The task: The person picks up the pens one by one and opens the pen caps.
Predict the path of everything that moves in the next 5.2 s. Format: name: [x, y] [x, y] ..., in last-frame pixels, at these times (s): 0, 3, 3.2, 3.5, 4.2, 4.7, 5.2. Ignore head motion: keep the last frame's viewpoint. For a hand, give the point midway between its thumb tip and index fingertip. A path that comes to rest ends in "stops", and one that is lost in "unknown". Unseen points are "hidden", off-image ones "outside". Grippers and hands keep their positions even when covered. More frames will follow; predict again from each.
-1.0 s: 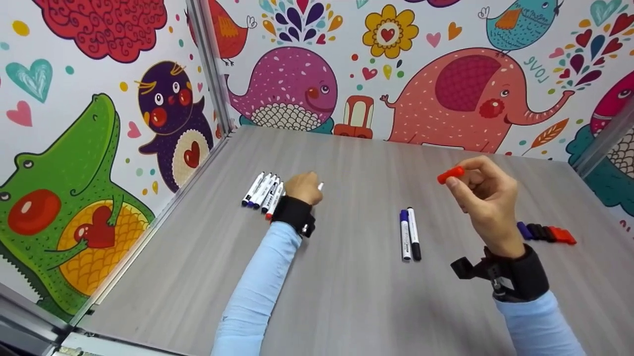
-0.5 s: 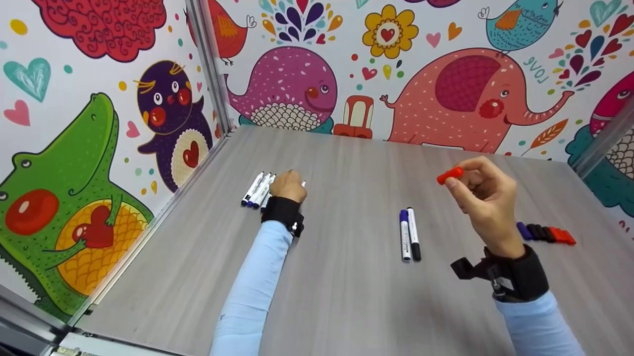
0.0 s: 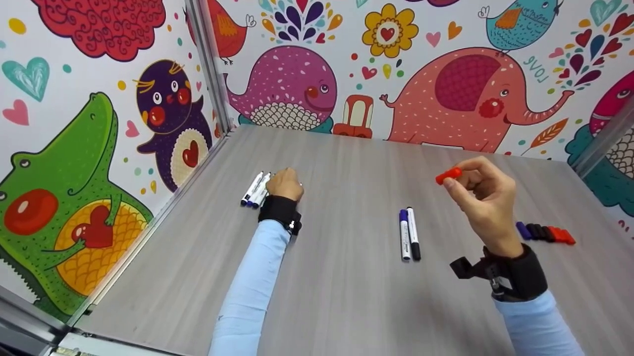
red whiteboard marker: [300, 186] [293, 201] stops
red marker cap: [449, 175] [574, 238] stops
blue whiteboard marker: [405, 238] [405, 238] [405, 238] [407, 239] [367, 233] [348, 216] [371, 193]
blue marker cap: [403, 216] [403, 216] [403, 216] [405, 215] [369, 210] [353, 206] [388, 185]
left hand: [295, 190] [397, 236] [405, 244] [406, 247] [361, 221] [349, 220] [380, 197]

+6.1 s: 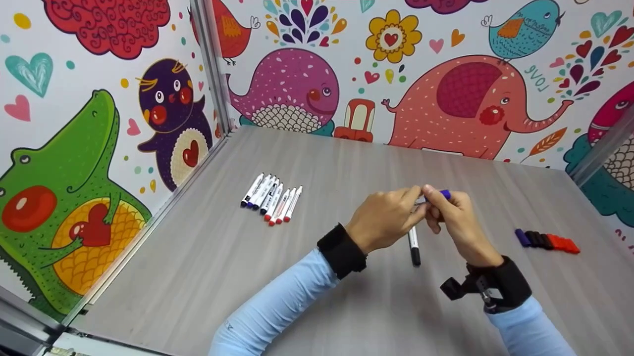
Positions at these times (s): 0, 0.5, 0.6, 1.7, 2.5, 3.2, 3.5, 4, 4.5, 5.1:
blue whiteboard marker: [416, 202] [419, 206] [421, 207] [418, 202] [415, 199] [359, 180] [331, 186] [312, 187] [307, 194] [300, 203]
blue marker cap: [441, 195] [444, 198] [446, 199] [442, 193] [441, 189] [468, 181] [465, 181] [454, 184] [451, 185] [472, 175]
left hand: [421, 209] [422, 212] [424, 214] [424, 215] [421, 211] [357, 190] [328, 198] [307, 194] [304, 195] [344, 199]
right hand: [429, 207] [428, 208] [427, 209] [438, 197] [438, 195] [465, 187] [461, 187] [449, 190] [447, 191] [467, 178]

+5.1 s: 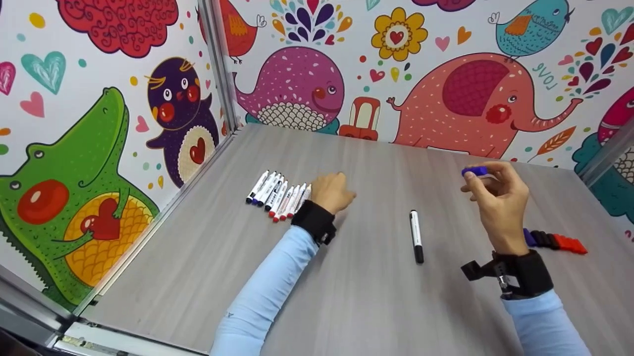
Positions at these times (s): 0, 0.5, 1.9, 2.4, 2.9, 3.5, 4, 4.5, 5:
blue marker cap: [474, 172] [513, 173] [587, 243] stops
black whiteboard marker: [416, 232] [416, 232] [416, 232] [416, 232] [412, 229] [400, 240] [415, 209] [424, 201] [428, 202]
black marker cap: [419, 254] [419, 254] [419, 254] [419, 254] [409, 255] [411, 243] [436, 206] [444, 194] [450, 196]
left hand: [348, 196] [367, 214] [375, 223] [422, 257] [415, 261] [400, 245] [431, 215] stops
right hand: [471, 176] [512, 178] [601, 258] unknown

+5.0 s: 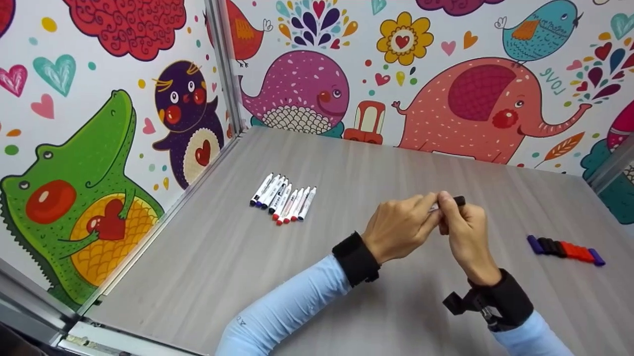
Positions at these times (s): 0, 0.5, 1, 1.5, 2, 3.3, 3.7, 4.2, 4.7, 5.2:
black whiteboard marker: [432, 208] [434, 213] [434, 214] [432, 212] [424, 207] [414, 199] [384, 187] [339, 192] [323, 194] [319, 192]
black marker cap: [455, 202] [456, 208] [459, 208] [455, 205] [444, 197] [475, 186] [476, 186] [474, 186] [471, 186] [466, 187]
left hand: [435, 217] [433, 226] [434, 229] [434, 226] [429, 218] [419, 214] [384, 203] [338, 203] [322, 205] [317, 203]
right hand: [440, 215] [447, 223] [450, 223] [442, 219] [441, 206] [475, 193] [476, 193] [473, 193] [470, 193] [465, 195]

